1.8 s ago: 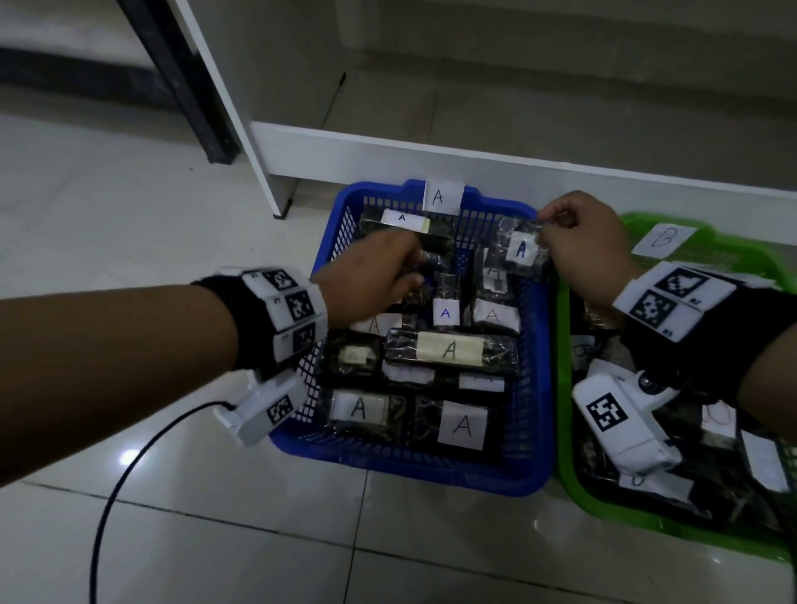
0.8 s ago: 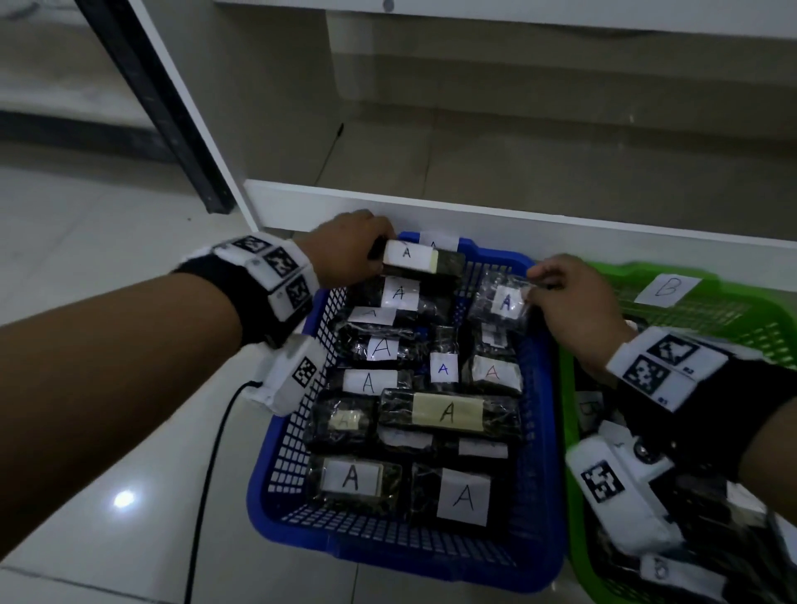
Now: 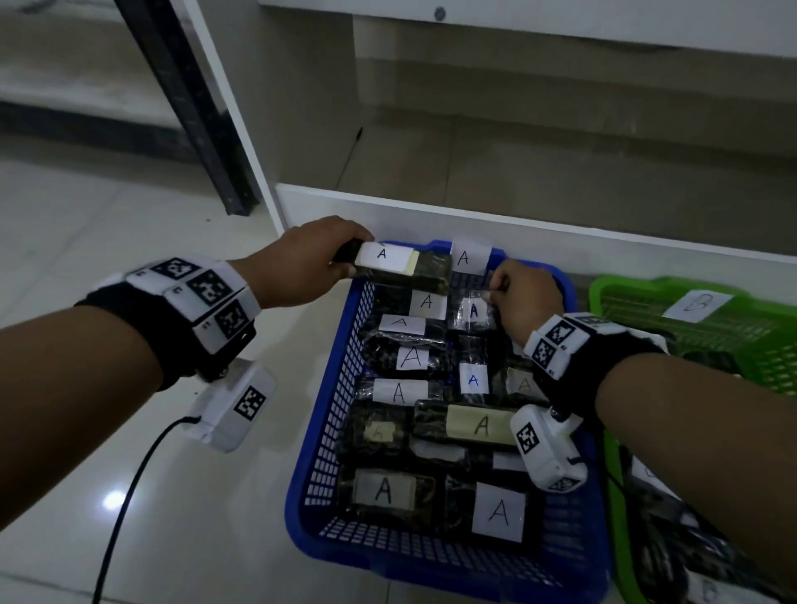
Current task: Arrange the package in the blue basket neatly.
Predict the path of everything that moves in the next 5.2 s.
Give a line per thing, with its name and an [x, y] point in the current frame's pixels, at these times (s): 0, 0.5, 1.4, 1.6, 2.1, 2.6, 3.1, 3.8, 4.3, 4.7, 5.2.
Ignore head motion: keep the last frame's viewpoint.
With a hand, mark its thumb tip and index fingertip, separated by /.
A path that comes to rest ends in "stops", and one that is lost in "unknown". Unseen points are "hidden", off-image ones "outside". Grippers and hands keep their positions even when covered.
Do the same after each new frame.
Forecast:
long dark package with white A label: [397, 262] [441, 282] [533, 308] [530, 311] [528, 318] [432, 354] [412, 375] [418, 381] [422, 381] [428, 380] [444, 379]
shiny dark package with wide A label: [405, 325] [405, 325] [413, 332] [422, 302] [423, 316] [418, 316] stops
left hand: [357, 268]/[372, 240] [403, 294]/[413, 252] [399, 355]/[414, 303] [408, 332]/[416, 284] [414, 323]/[429, 287] [417, 297]/[431, 282] [387, 379]/[413, 352] [373, 455]/[401, 407] [375, 441]/[402, 405] [381, 422]/[419, 399] [404, 439]/[416, 396]
right hand: [489, 293]/[492, 293] [455, 287]/[448, 272] [555, 312]/[546, 291] [553, 313]/[543, 294] [550, 313]/[540, 298] [454, 359]/[459, 331] [445, 383]/[441, 361] [507, 464]/[489, 412] [500, 453]/[491, 406] [502, 456]/[495, 404] [500, 432]/[500, 402]

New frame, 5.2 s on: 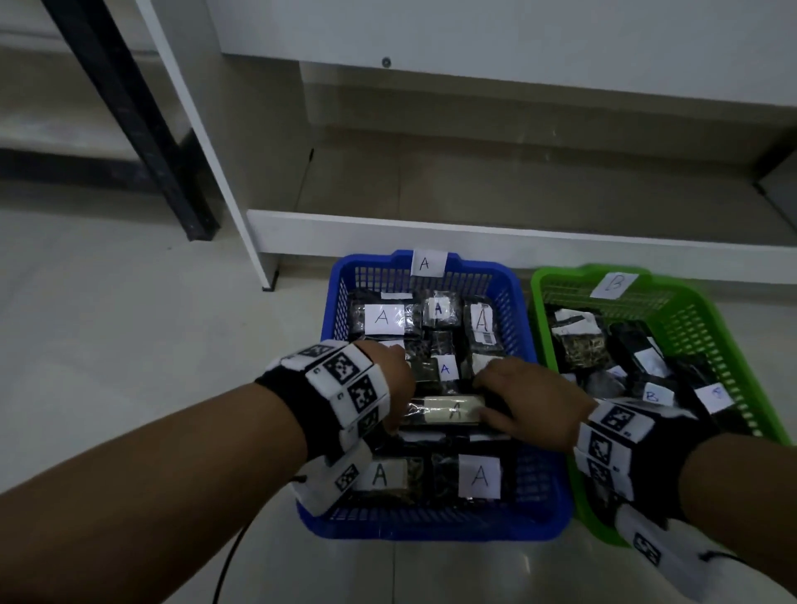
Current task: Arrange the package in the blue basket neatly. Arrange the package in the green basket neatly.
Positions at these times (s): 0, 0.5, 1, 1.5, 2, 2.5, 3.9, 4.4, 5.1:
small olive package with crumpled white label: [579, 339] [579, 339] [579, 339] [579, 339] [576, 335] [606, 304] [661, 320] [655, 319] hidden
left hand: [392, 427]/[396, 389] [411, 393]/[434, 347] [520, 323]/[506, 319] [580, 319]/[553, 302] [567, 321]/[549, 314] [593, 285]/[584, 274] [646, 354]/[602, 349] [633, 366]/[608, 332] [627, 367]/[609, 330]
right hand: [473, 407]/[470, 382] [505, 376]/[497, 374] [612, 296]/[601, 298] [614, 343]/[617, 337] [632, 343]/[631, 327] [606, 294]/[600, 293] [671, 308]/[665, 302] [673, 309]/[669, 301] [648, 314]/[643, 315]

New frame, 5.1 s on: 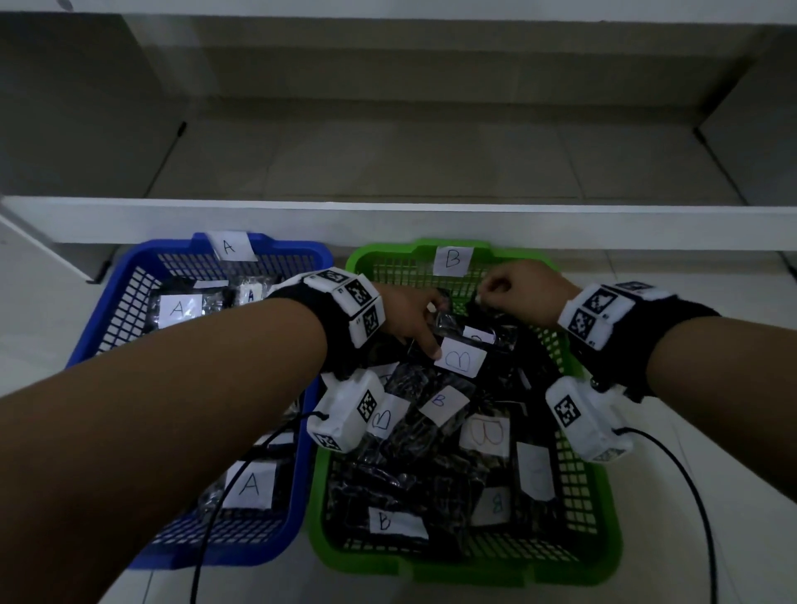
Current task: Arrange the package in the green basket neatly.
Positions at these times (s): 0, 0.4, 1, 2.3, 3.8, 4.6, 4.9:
black package with large B label: [461, 357] [438, 341] [408, 288] hidden hidden hidden hidden
shiny dark B package: [478, 334] [478, 327] [492, 305] [536, 281] [479, 306] [406, 288] [392, 301]
gray package with small blue B label: [436, 364] [436, 364] [436, 364] [436, 364] [444, 364] [375, 300] [413, 292]
left hand: [439, 356]/[444, 313] [421, 332]/[428, 310] [401, 274]/[395, 247] [472, 300]/[455, 296] [425, 338]/[418, 340] [346, 284]/[357, 277] [399, 267]/[393, 252]
right hand: [479, 294]/[480, 295] [471, 331]/[473, 310] [484, 289]/[482, 276] [535, 261]/[532, 249] [474, 293]/[472, 270] [436, 287]/[417, 277] [405, 275]/[398, 223]

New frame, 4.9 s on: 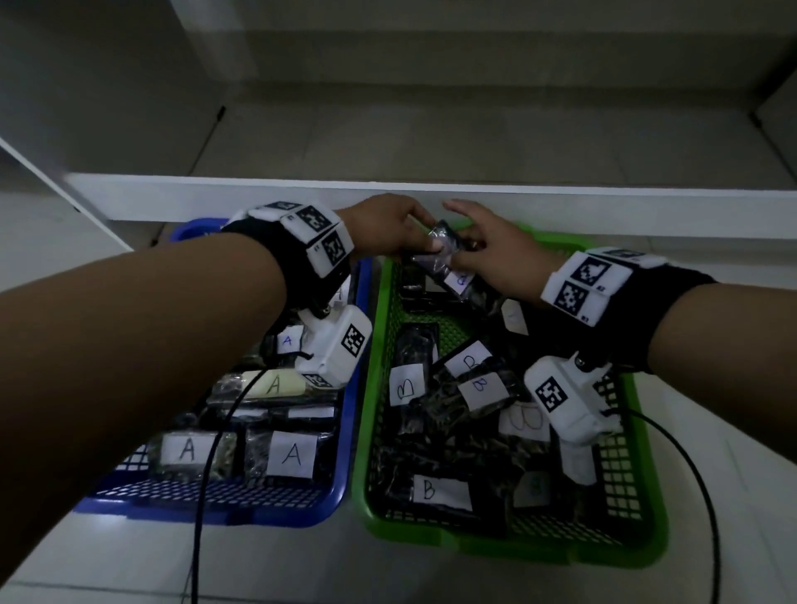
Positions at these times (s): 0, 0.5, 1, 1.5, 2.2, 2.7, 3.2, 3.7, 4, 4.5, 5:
gray package with small blue B label: [455, 273] [498, 251] [445, 271] hidden hidden hidden hidden hidden hidden hidden hidden
black package with white B label: [467, 360] [467, 360] [470, 360] [458, 299] [451, 258] stops
clear-wrapped package with blue B label: [482, 392] [482, 392] [482, 392] [482, 392] [482, 392] [456, 393] hidden hidden hidden hidden hidden
long dark B package: [406, 385] [406, 385] [406, 385] [406, 385] [406, 385] [406, 385] [437, 360] [466, 339] [497, 326] [494, 351] [465, 337]
long clear-wrapped B package: hidden hidden hidden [400, 377] [400, 377] [400, 377] [395, 389] [402, 376] [430, 356] [418, 349] [407, 330]
left hand: [441, 248]/[434, 234] [445, 354]/[427, 329] [451, 373]/[441, 355] [449, 285]/[447, 273] [437, 280]/[445, 247] [418, 281]/[437, 254] [397, 352]/[420, 360] [422, 333]/[433, 322] [434, 316]/[432, 305] [428, 315]/[432, 305] [364, 300]/[382, 294]
right hand: [447, 256]/[440, 204] [506, 232]/[522, 205] [468, 278]/[489, 248] [468, 241]/[490, 255] [487, 251]/[487, 236] [427, 376]/[430, 330] [445, 336]/[433, 304] [474, 292]/[470, 287] [507, 272]/[495, 269] [479, 353]/[472, 296] [456, 333]/[431, 311]

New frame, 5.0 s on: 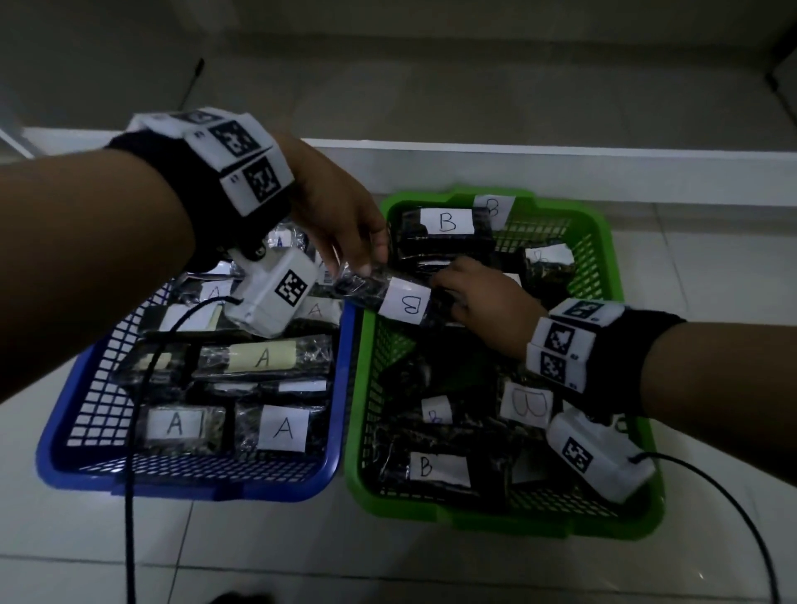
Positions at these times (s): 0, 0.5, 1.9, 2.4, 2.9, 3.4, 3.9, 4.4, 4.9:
clear-wrapped package with blue B label: hidden hidden [515, 304] [560, 305] [560, 304] [560, 304] [612, 272] [613, 273] [597, 275]
long dark B package: [467, 308] [442, 297] [449, 304] stops
long clear-wrapped B package: [403, 301] [396, 303] [415, 315] [458, 312] [430, 339] [460, 355] [453, 354] [445, 353] [437, 352]
left hand: [359, 270]/[377, 264] [355, 267]/[373, 266] [371, 281]/[389, 278] [422, 287]/[433, 272] [473, 316]/[501, 309] [442, 358]/[488, 321] [498, 349]/[556, 337] [488, 351]/[535, 332] [442, 257]/[453, 214]
right hand: [454, 306]/[429, 282] [461, 324]/[442, 314] [514, 259]/[509, 252] [551, 260]/[539, 264] [552, 259]/[532, 255] [551, 262]/[532, 253] [613, 225]/[601, 223] [618, 227]/[610, 225] [602, 232]/[594, 231]

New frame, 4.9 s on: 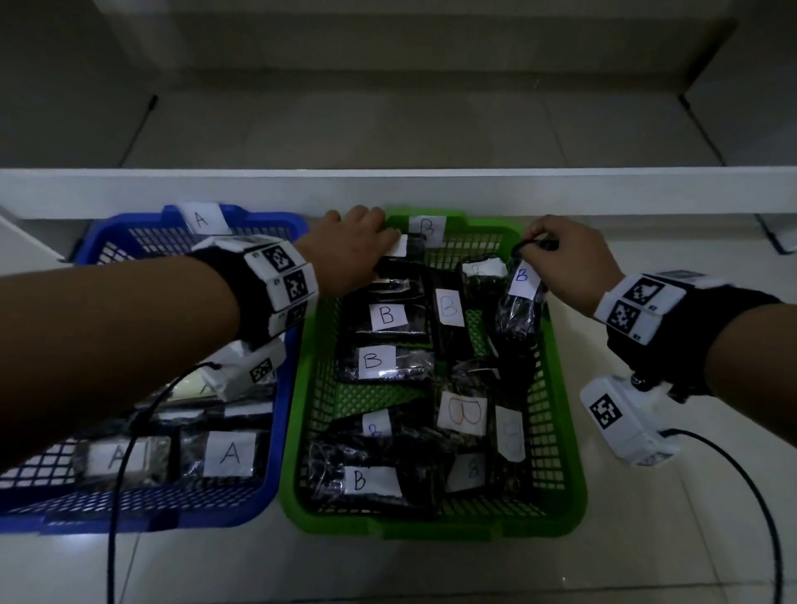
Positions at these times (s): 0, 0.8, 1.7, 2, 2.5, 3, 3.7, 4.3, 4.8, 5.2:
gray package with small blue B label: hidden [379, 258] [385, 259] [383, 331] hidden hidden hidden hidden hidden hidden
black package with white B label: [396, 245] hidden hidden [376, 267] [376, 267] [376, 267] hidden hidden hidden hidden
clear-wrapped package with blue B label: [523, 284] [511, 289] [510, 290] [516, 285] [547, 250] [540, 256] [504, 302] [502, 307] [500, 325] hidden
package with red B label: [462, 413] [462, 413] [462, 413] [462, 413] [462, 413] [462, 413] [462, 413] [462, 413] [452, 427] [447, 413]
left hand: [382, 274]/[391, 234] [380, 362]/[385, 302] [379, 275]/[384, 232] [374, 353]/[385, 308] [421, 344]/[455, 291] [470, 349]/[493, 314] [464, 348]/[445, 331] [508, 405]/[489, 347] [491, 404]/[496, 358] [462, 368]/[460, 350]
right hand: [524, 244]/[519, 243] [511, 251]/[507, 248] [511, 252]/[507, 250] [519, 246]/[514, 246] [555, 211]/[548, 205] [550, 223]/[538, 208] [502, 277]/[497, 258] [506, 279]/[497, 264] [497, 295]/[488, 285] [490, 323]/[490, 313]

